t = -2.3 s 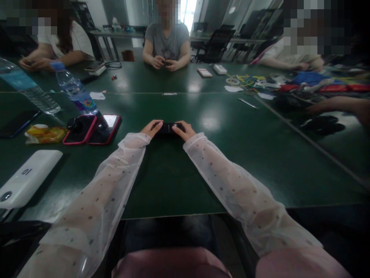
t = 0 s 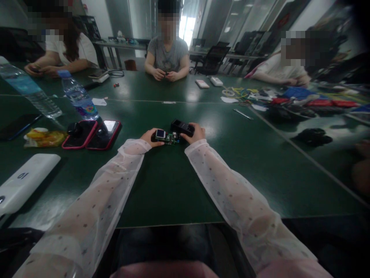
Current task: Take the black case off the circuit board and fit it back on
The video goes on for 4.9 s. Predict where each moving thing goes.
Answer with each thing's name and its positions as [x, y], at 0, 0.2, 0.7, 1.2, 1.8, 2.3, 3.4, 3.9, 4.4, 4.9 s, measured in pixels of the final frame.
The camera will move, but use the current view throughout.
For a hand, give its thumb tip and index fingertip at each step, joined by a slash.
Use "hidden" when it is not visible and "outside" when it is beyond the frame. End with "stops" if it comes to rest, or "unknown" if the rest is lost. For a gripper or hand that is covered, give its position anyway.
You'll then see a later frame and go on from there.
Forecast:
black plastic case: [183, 128] [183, 128] [183, 128] [180, 124] [168, 136] stops
left hand: [163, 144]/[162, 132] [163, 144]/[162, 133] [163, 144]/[162, 132] [163, 144]/[161, 132] [163, 144]/[159, 125] [161, 130]/[163, 130] [162, 130]/[163, 131] [164, 141]/[162, 131] [164, 146]/[162, 130] [163, 145]/[161, 130]
right hand: [182, 135]/[189, 124] [182, 135]/[189, 125] [183, 135]/[189, 125] [179, 131]/[185, 121] [171, 144]/[172, 131] [170, 146]/[171, 133] [170, 139]/[170, 134] [170, 137]/[171, 134] [171, 136]/[172, 133] [169, 145]/[171, 131]

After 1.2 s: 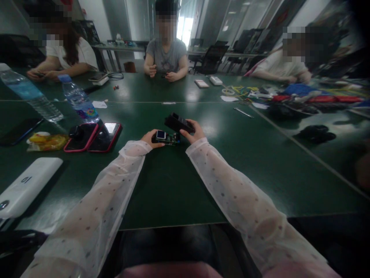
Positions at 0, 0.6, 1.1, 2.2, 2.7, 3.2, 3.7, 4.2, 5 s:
black plastic case: [180, 124] [168, 137] [168, 139] [169, 139] [168, 137] [168, 137] [168, 137] [172, 132] [186, 127]
left hand: [163, 145]/[162, 134] [164, 145]/[159, 126] [162, 132]/[163, 131] [162, 131]/[163, 132] [165, 142]/[162, 132] [165, 147]/[163, 132] stops
right hand: [180, 132]/[185, 121] [172, 145]/[172, 132] [170, 147]/[172, 134] [171, 140]/[171, 135] [171, 138]/[172, 135] [171, 137]/[173, 134] [170, 146]/[172, 132] [174, 138]/[177, 127] [185, 135]/[192, 125]

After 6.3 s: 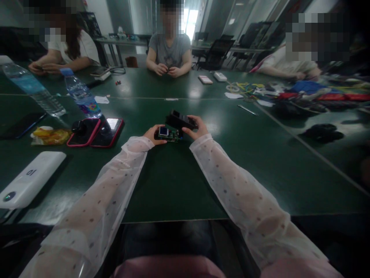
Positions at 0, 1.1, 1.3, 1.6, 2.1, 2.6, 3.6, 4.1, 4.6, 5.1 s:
black plastic case: [182, 121] [171, 134] [171, 135] [171, 136] [172, 136] [173, 133] [175, 131] [175, 127] [189, 122] [186, 125]
left hand: [165, 143]/[164, 127] [167, 130]/[165, 127] [167, 131]/[166, 128] [167, 131]/[166, 128] [167, 131]/[165, 127] [165, 128]/[165, 126] [163, 125]/[162, 130] [166, 139]/[161, 130] [164, 143]/[161, 132] [164, 143]/[161, 132]
right hand: [182, 130]/[187, 118] [174, 137]/[175, 130] [174, 137]/[175, 131] [175, 138]/[175, 131] [175, 138]/[175, 130] [176, 133]/[177, 127] [174, 139]/[177, 129] [181, 129]/[182, 123] [190, 125]/[194, 120] [185, 133]/[191, 121]

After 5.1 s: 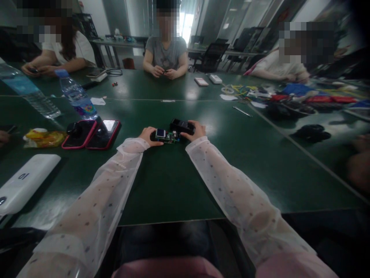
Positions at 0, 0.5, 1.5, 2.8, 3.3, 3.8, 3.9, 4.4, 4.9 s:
black plastic case: [183, 127] [175, 124] [167, 136] [168, 135] [181, 122] [184, 125] [184, 126] [183, 127] [171, 132]
left hand: [161, 144]/[158, 133] [161, 144]/[159, 132] [162, 132]/[162, 130] [161, 145]/[159, 132] stops
right hand: [182, 134]/[188, 122] [177, 132]/[181, 119] [171, 138]/[172, 131] [170, 138]/[172, 129] [183, 126]/[186, 120] [184, 131]/[189, 124] [184, 132]/[189, 124] [182, 133]/[188, 123] [172, 140]/[174, 126]

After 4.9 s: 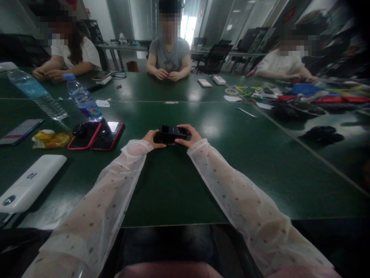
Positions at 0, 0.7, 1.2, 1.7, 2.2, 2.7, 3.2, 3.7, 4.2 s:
black plastic case: [175, 134] [171, 137] [171, 139] [170, 137] [172, 136] [189, 125] [187, 127] stops
left hand: [165, 147]/[163, 134] [167, 138]/[167, 133] [166, 135]/[167, 134] [166, 147]/[165, 131] stops
right hand: [175, 141]/[177, 128] [175, 141]/[175, 133] [175, 141]/[175, 134] [174, 138]/[175, 134] [174, 143]/[176, 133] [189, 129]/[195, 124] [188, 129]/[194, 121] [172, 144]/[171, 133] [182, 132]/[186, 122]

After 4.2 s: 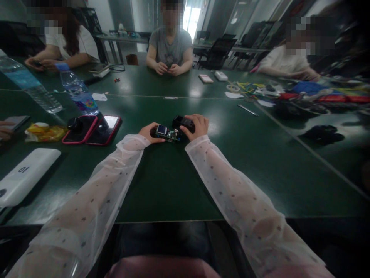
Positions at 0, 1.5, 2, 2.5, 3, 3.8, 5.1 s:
black plastic case: [184, 124] [167, 133] [168, 135] [168, 136] [170, 133] [171, 130] [188, 124]
left hand: [164, 141]/[161, 129] [162, 128]/[162, 126] [164, 129]/[163, 127] [163, 130]/[164, 127] [159, 121]/[160, 121] [161, 121]/[161, 124] [159, 130]/[161, 125]
right hand: [180, 128]/[184, 118] [172, 143]/[172, 128] [171, 135]/[171, 129] [170, 136]/[170, 131] [173, 131]/[173, 127] [170, 135]/[172, 127] [187, 128]/[194, 119]

